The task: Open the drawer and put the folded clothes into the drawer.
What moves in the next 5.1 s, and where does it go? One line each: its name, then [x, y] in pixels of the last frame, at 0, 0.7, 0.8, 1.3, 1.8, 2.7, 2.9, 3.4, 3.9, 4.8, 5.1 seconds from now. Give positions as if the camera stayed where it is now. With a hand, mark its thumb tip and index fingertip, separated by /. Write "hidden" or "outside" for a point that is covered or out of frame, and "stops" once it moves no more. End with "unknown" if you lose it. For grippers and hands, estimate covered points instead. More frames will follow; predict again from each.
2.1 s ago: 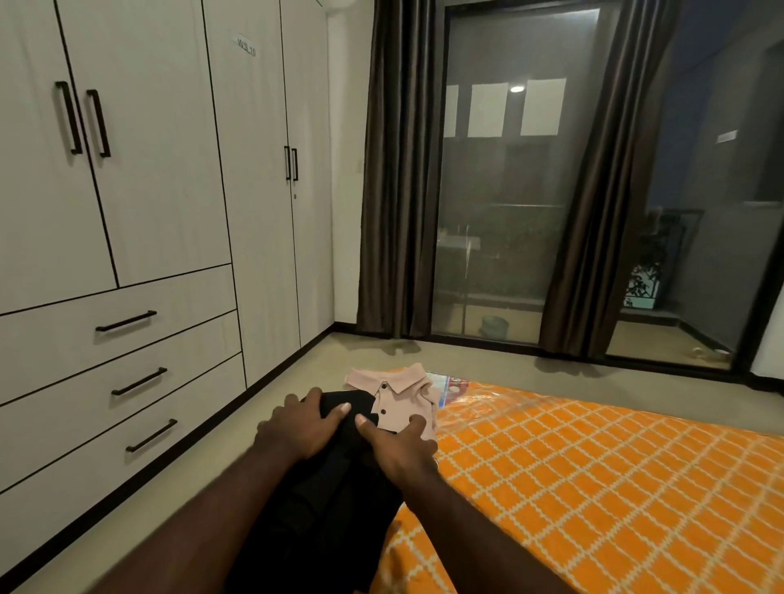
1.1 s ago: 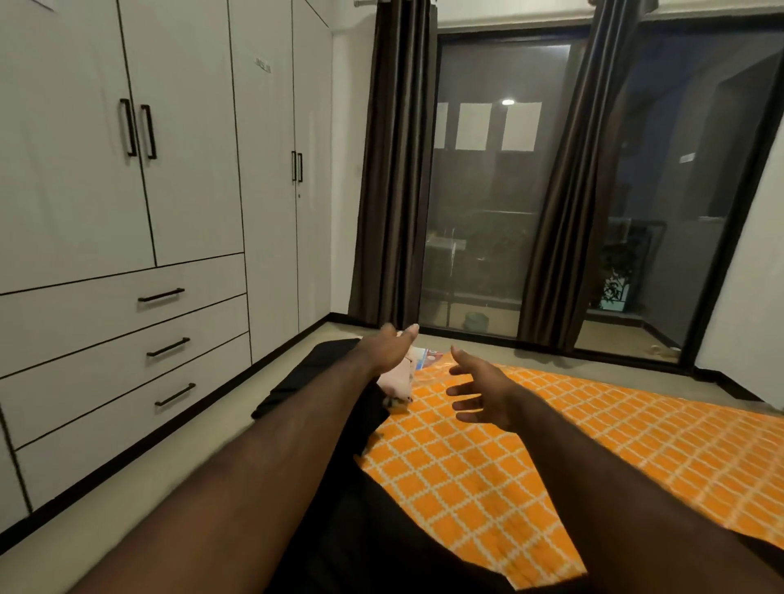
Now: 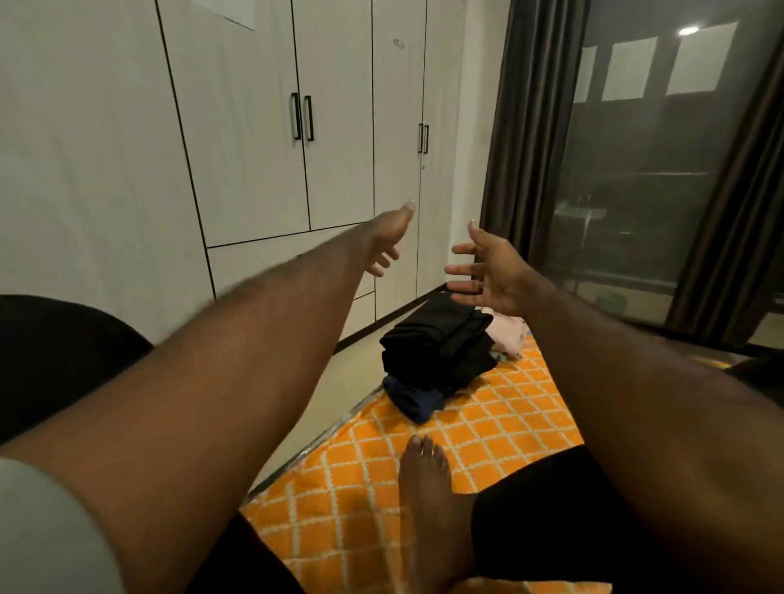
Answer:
white drawer with black handle: [288, 251] [288, 251] [288, 251] [288, 251] [288, 251] [288, 251] [288, 251] [288, 251] [315, 253] [322, 258] [339, 256]
left hand: [416, 204]/[401, 233] [347, 264]/[350, 285] [342, 271]/[348, 291] [342, 273]/[352, 291] [320, 227]/[334, 248] [261, 167]/[278, 191] [267, 166]/[282, 188] [296, 205]/[300, 216] [297, 228]/[292, 236] [290, 242]/[284, 245] [306, 246]/[296, 256]
right hand: [467, 227]/[448, 255] [386, 249]/[375, 269] [374, 253]/[365, 273] [375, 245]/[368, 264] [367, 209]/[354, 229] [306, 157]/[290, 173] [308, 163]/[292, 179] [301, 204]/[300, 218] [293, 242]/[294, 245] [307, 256]/[312, 263] [309, 250]/[309, 256]

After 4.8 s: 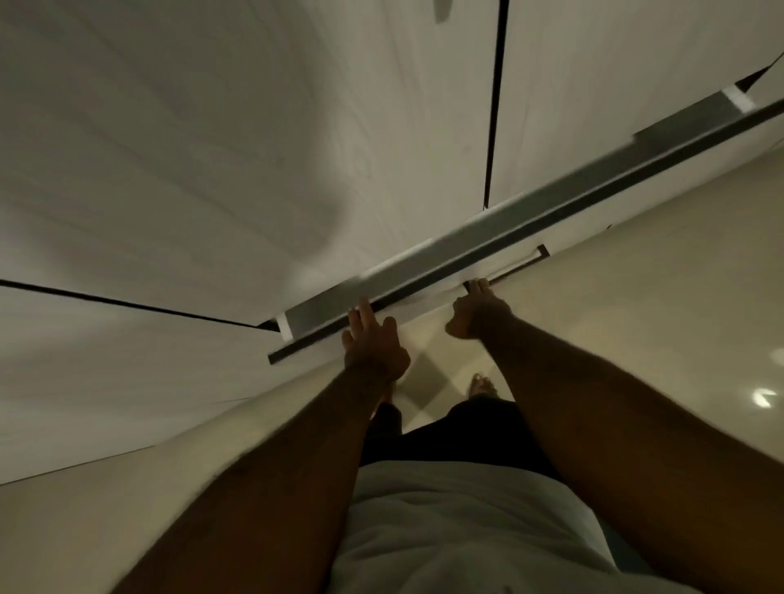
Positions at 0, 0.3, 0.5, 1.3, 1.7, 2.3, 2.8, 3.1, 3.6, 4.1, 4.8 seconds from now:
white drawer with black handle: [500, 260] [527, 313] [540, 346] [591, 480] [611, 512] stops
folded black pants: outside outside outside outside outside outside outside outside outside outside [444, 593]
left hand: [400, 350]/[393, 331] [426, 386]/[407, 381] [419, 407]/[416, 401] outside/[432, 553] outside outside outside outside outside outside [386, 566]/[407, 528]
right hand: [447, 323]/[463, 303] [443, 352]/[444, 352] [472, 389]/[453, 378] outside outside outside outside outside outside outside outside

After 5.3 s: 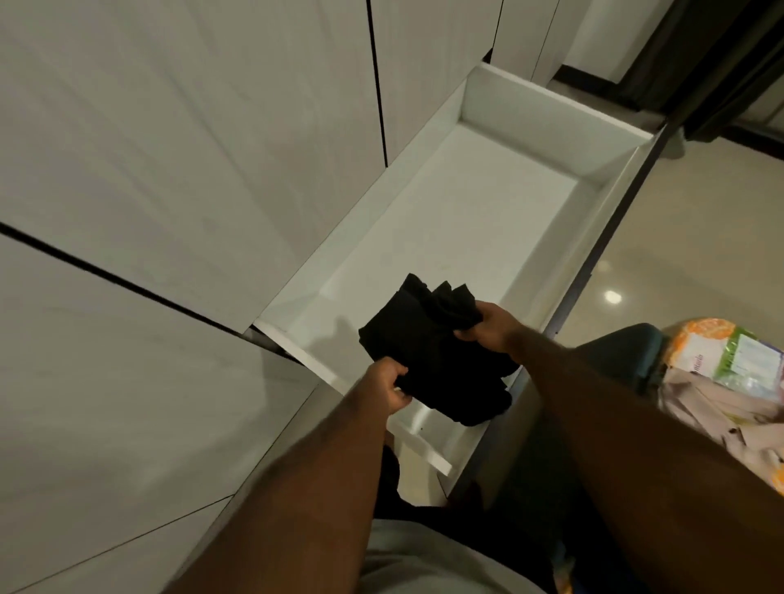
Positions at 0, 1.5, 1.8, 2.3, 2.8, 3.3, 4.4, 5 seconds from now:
folded black pants: [435, 349] [426, 376] [434, 388] stops
folded navy-black pants: [622, 560] [622, 560] [622, 560] [622, 560] [622, 560] [643, 550] [689, 564] outside
left hand: [405, 376]/[405, 372] [403, 330]/[403, 342] [415, 335]/[414, 347] [533, 329]/[534, 340] [634, 468]/[630, 477] [633, 522]/[622, 530] [709, 575]/[665, 571] outside/[753, 592]
right hand: [459, 335]/[455, 322] [457, 321]/[468, 327] [515, 309]/[479, 320] [659, 398]/[593, 377] outside/[697, 551] outside outside outside

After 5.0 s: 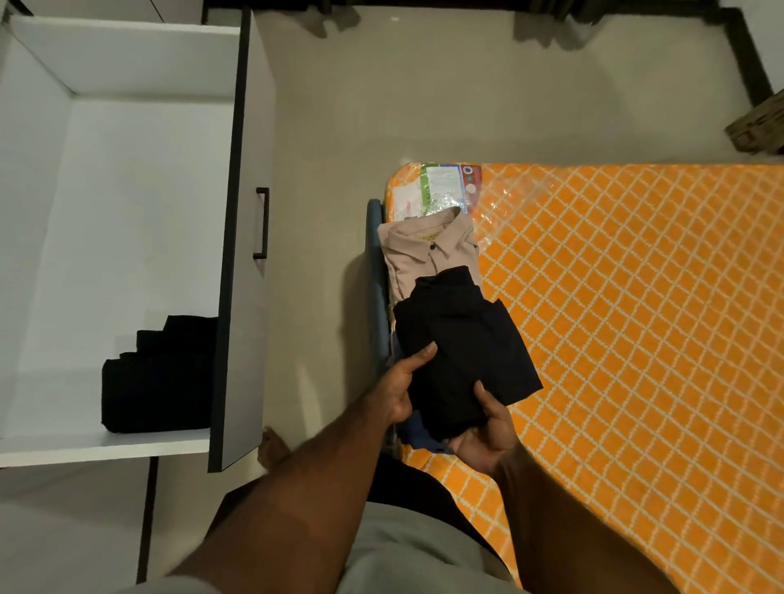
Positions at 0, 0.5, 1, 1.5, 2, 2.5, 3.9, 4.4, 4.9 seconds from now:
folded navy-black pants: [463, 353] [413, 313] [305, 326] [162, 334] [86, 346] [55, 362] [43, 371] [55, 375] [55, 375]
left hand: [447, 347]/[449, 357] [388, 328]/[394, 319] [242, 352]/[256, 350] [91, 355]/[121, 338] outside/[8, 352] outside [53, 332]/[57, 338] [58, 281]/[94, 291] [78, 293]/[118, 302]
right hand: [464, 386]/[434, 379] [430, 382]/[409, 375] [362, 292]/[344, 314] [111, 356]/[146, 326] [32, 332]/[63, 329] [13, 368]/[35, 369] [111, 297]/[104, 313] [182, 276]/[168, 286] [213, 281]/[198, 291]

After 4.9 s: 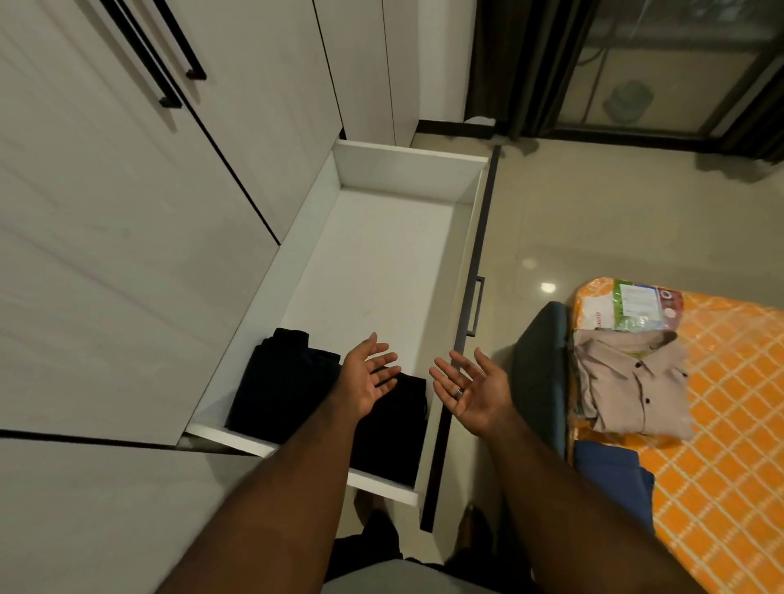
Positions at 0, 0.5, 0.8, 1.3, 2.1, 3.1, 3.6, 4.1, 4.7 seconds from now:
folded blue pants: [615, 480] [615, 480] [615, 480] [615, 480] [617, 517] [609, 515] [629, 493] [583, 375] [445, 271]
left hand: [378, 337]/[392, 350] [425, 343]/[436, 355] [482, 352]/[492, 366] [570, 377]/[574, 392] [606, 478]/[609, 485] [650, 496]/[629, 494] [662, 478]/[650, 474] [594, 355]/[586, 351] [423, 242]/[426, 246]
right hand: [474, 352]/[450, 356] [527, 368]/[496, 369] [580, 386]/[547, 384] [666, 429]/[626, 419] [662, 502]/[655, 516] [640, 493]/[627, 517] [668, 476]/[647, 479] [623, 353]/[592, 362] [461, 249]/[456, 251]

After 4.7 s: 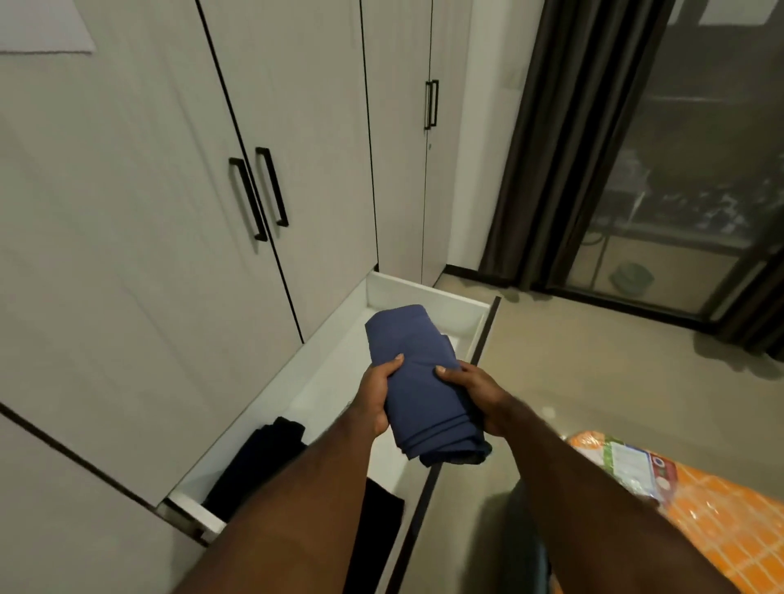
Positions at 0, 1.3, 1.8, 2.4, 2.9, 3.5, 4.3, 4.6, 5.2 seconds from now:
folded blue pants: [423, 386] [344, 353] [348, 395] [327, 420] [322, 409] stops
left hand: [407, 359]/[412, 364] [319, 333]/[325, 343] [317, 380]/[321, 391] [303, 406]/[295, 421] [346, 340]/[345, 346] [398, 267]/[403, 283] [489, 353]/[491, 374] [548, 428]/[543, 446] [605, 522]/[605, 532]
right hand: [433, 369]/[433, 371] [361, 360]/[360, 353] [358, 391]/[355, 387] [334, 405]/[337, 398] [365, 347]/[369, 358] [462, 278]/[444, 300] [604, 406]/[557, 412] [677, 501]/[618, 498] outside/[665, 585]

